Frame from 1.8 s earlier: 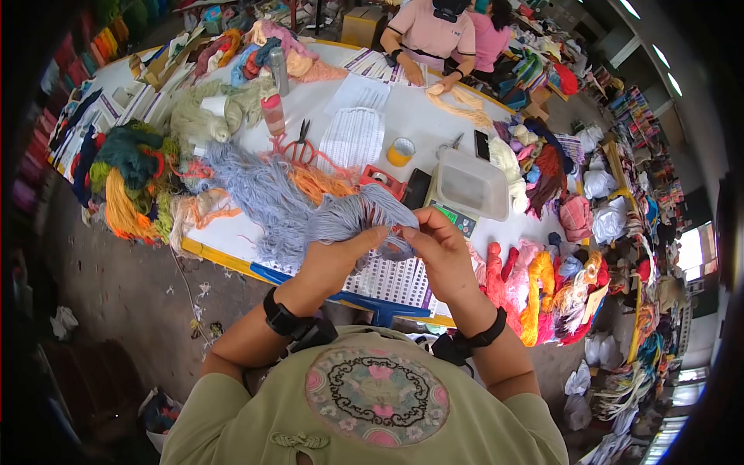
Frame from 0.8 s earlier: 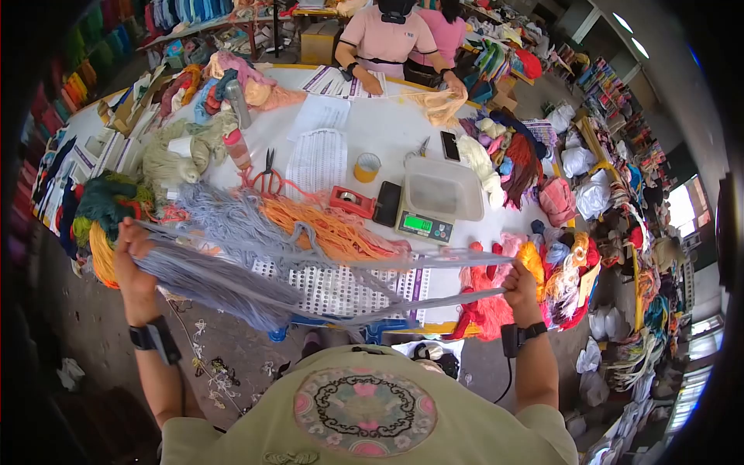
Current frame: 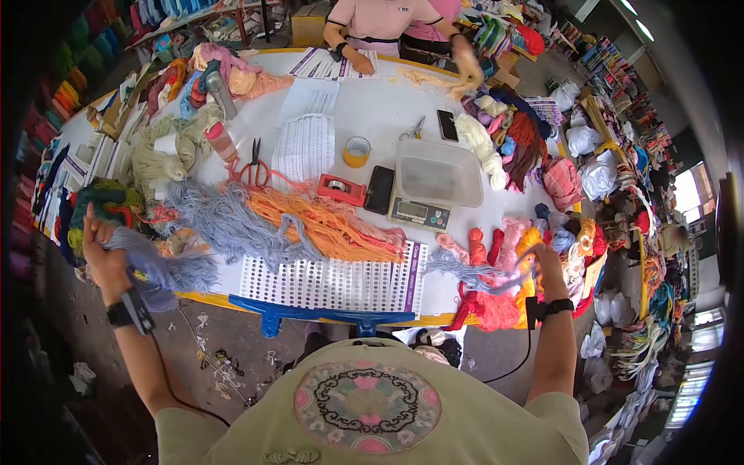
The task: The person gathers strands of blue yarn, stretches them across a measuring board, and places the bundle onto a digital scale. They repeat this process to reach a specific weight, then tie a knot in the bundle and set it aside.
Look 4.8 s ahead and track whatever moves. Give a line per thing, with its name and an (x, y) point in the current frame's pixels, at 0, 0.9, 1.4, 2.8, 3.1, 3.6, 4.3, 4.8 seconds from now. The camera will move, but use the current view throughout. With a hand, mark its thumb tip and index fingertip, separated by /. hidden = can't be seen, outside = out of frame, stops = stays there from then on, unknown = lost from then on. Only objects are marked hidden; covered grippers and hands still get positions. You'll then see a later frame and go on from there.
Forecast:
large blue yarn skein: (151, 265) (302, 259) (314, 256) (256, 275) (236, 294) (244, 305) (266, 270) (281, 266)
small bundle of blue yarn strands: (477, 273) (442, 174) (443, 176) (347, 235) (363, 227) (326, 267) hidden hidden
left hand: (87, 220)/(89, 202) (316, 252)/(326, 258) (329, 247)/(340, 255) (277, 265)/(303, 246) (224, 259)/(265, 270) (203, 255)/(254, 295) (291, 275)/(305, 252) (301, 291)/(309, 274)
right hand: (539, 246)/(535, 252) (449, 185)/(452, 181) (454, 222)/(456, 205) (301, 271)/(301, 260) (396, 204)/(384, 201) (337, 265)/(336, 251) (313, 276)/(315, 273) (321, 284)/(311, 270)

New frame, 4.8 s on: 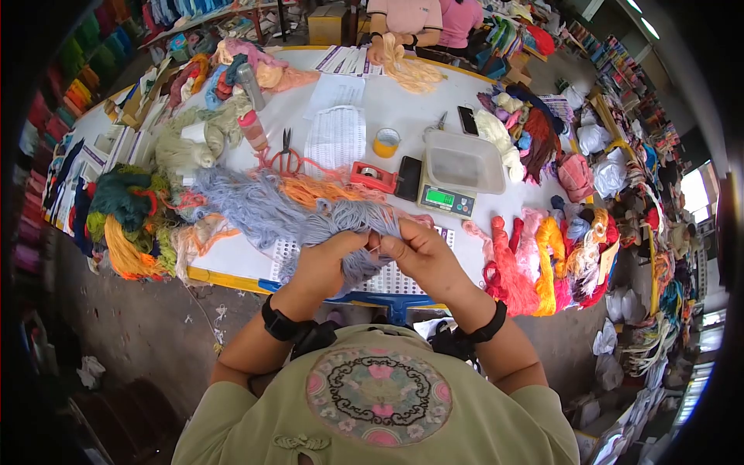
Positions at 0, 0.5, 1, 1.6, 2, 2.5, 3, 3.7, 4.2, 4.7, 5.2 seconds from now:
large blue yarn skein: (349, 223) (268, 227) (189, 236) (178, 238) (292, 203) (349, 228) (365, 231) (363, 241) (378, 211) (348, 225) (308, 241)
small bundle of blue yarn strands: hidden (463, 243) (515, 270) (526, 270) (568, 164) (486, 161) (477, 169) (477, 169) (426, 180) (397, 213) (379, 217)
left hand: (366, 247)/(375, 230) (179, 183)/(189, 178) (99, 203)/(104, 197) (108, 217)/(110, 203) (227, 182)/(245, 159) (328, 218)/(345, 234) (366, 226)/(377, 240) (368, 232)/(381, 245) (377, 194)/(393, 182) (373, 207)/(395, 189) (334, 219)/(358, 211)
right hand: (389, 237)/(376, 228) (525, 229)/(527, 235) (590, 257)/(587, 258) (595, 244)/(589, 249) (642, 131)/(635, 128) (516, 127)/(515, 131) (475, 215)/(480, 198) (476, 208)/(476, 194) (427, 184)/(421, 190) (389, 224)/(385, 215) (382, 227)/(372, 224)

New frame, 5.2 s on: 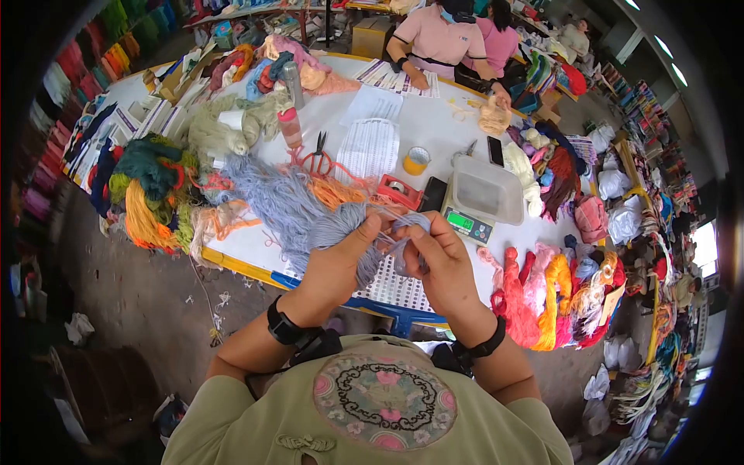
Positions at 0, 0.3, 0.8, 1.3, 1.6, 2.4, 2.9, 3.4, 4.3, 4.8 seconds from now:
large blue yarn skein: (345, 232) (352, 249) (354, 251) (366, 238) (374, 235) (375, 228) (378, 224) (380, 222) (281, 220) (203, 225)
small bundle of blue yarn strands: (412, 223) (434, 234) hidden hidden hidden hidden hidden hidden (485, 282) (518, 313)
left hand: (375, 216)/(395, 213) (354, 219)/(390, 225) (337, 216)/(374, 231) (387, 228)/(424, 220) (387, 218)/(418, 221) (405, 227)/(419, 216) (406, 233)/(410, 220) (409, 228)/(412, 218) (198, 151)/(205, 151) (142, 183)/(140, 180)
right hand: (415, 230)/(406, 227) (464, 211)/(458, 212) (397, 265)/(395, 258) (390, 254)/(393, 247) (406, 240)/(406, 242) (413, 240)/(408, 232) (411, 245)/(418, 248) (428, 230)/(430, 237) (549, 286)/(543, 290) (595, 306)/(591, 313)

